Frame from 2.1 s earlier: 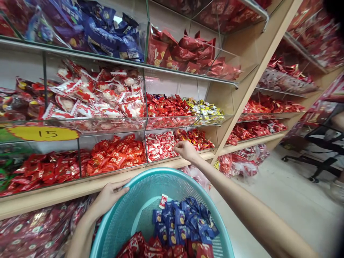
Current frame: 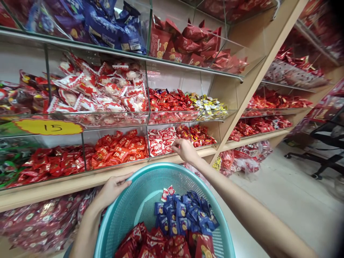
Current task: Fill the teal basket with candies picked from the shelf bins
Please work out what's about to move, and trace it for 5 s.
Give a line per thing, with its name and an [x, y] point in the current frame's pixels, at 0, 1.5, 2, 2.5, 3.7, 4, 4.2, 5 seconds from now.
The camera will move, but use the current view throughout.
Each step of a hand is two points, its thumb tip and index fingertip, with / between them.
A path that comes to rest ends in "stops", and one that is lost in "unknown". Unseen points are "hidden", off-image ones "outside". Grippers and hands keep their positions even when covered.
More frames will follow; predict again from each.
right hand: [173, 149]/[173, 151] [174, 186]/[173, 189] [170, 160]/[171, 162] [168, 152]/[169, 154] [180, 185]/[179, 184] [178, 169]/[177, 171] [165, 151]/[169, 154] [158, 150]/[162, 151]

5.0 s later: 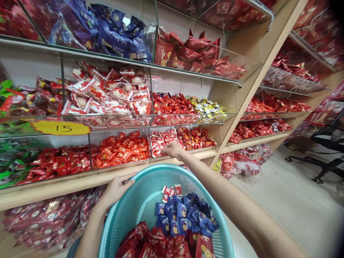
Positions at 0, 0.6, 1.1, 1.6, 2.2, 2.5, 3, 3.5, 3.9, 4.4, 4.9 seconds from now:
red and white candy: [163, 151] [175, 181] hidden hidden hidden hidden hidden hidden hidden hidden hidden
red and white candy: hidden hidden hidden hidden [176, 137] [172, 181] hidden hidden hidden hidden hidden
red and white candy: hidden hidden hidden hidden hidden hidden hidden hidden [166, 150] [170, 180] hidden
right hand: [160, 151]/[164, 152] [179, 183]/[178, 186] [170, 160]/[170, 163] [164, 145]/[162, 147] [173, 142]/[173, 144] [175, 177]/[175, 179] [168, 151]/[169, 155] [160, 151]/[166, 154] [161, 149]/[169, 151] [174, 179]/[178, 182] [174, 172]/[178, 177]

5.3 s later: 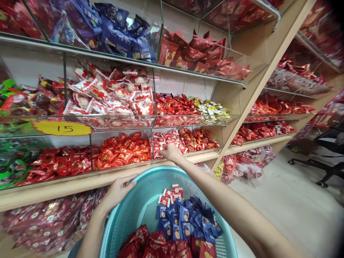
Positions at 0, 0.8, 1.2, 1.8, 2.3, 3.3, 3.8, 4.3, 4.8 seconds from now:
red and white candy: hidden hidden [172, 152] [175, 187] hidden hidden hidden hidden hidden
red and white candy: hidden hidden hidden hidden hidden [172, 175] [173, 187] hidden hidden
right hand: [160, 153]/[163, 156] [157, 152]/[161, 153] [171, 153]/[175, 156] [177, 187]/[180, 192] [168, 146]/[167, 145] [178, 170]/[178, 174] [175, 181]/[175, 185] [170, 150]/[171, 153] [162, 150]/[164, 151]

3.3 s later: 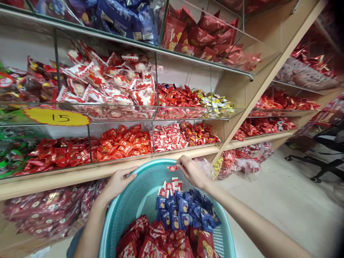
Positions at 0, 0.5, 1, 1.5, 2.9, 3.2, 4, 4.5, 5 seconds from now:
red and white candy: [173, 168] [172, 180] hidden hidden hidden hidden hidden hidden hidden
red and white candy: hidden hidden hidden hidden hidden hidden [181, 144] [183, 177] hidden
right hand: [179, 164]/[178, 167] [175, 174]/[175, 177] [171, 143]/[172, 146] [163, 143]/[165, 144] [183, 160]/[184, 163] [181, 143]/[184, 147] [177, 142]/[186, 145] [185, 174]/[188, 178] [184, 152]/[184, 154]

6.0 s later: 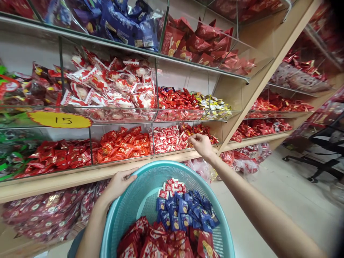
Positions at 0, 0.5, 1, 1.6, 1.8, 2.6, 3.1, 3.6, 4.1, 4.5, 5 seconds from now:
red and white candy: [190, 140] [180, 176] hidden hidden hidden hidden hidden hidden hidden hidden hidden
red and white candy: hidden hidden hidden hidden hidden hidden hidden hidden hidden [180, 141] [180, 175]
right hand: [189, 139]/[189, 143] [186, 174]/[186, 178] [184, 168]/[185, 171] [189, 144]/[188, 144] [189, 144]/[188, 145] [186, 177]/[186, 182] [183, 175]/[181, 173] [179, 141]/[183, 143] [176, 142]/[181, 141] [178, 141]/[182, 142] [183, 172]/[185, 175]

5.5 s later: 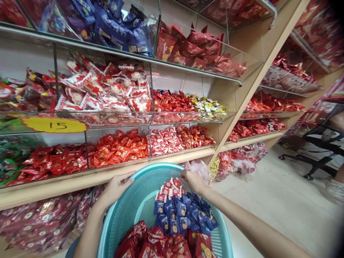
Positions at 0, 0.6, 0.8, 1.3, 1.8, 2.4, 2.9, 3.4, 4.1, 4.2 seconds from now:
red and white candy: hidden hidden hidden [181, 140] [174, 183] hidden hidden hidden hidden hidden
right hand: [181, 177]/[182, 181] [174, 139]/[178, 144] [172, 139]/[176, 141] [177, 137]/[181, 143] [176, 182]/[177, 185] [174, 170]/[175, 175] [171, 139]/[173, 142] unknown

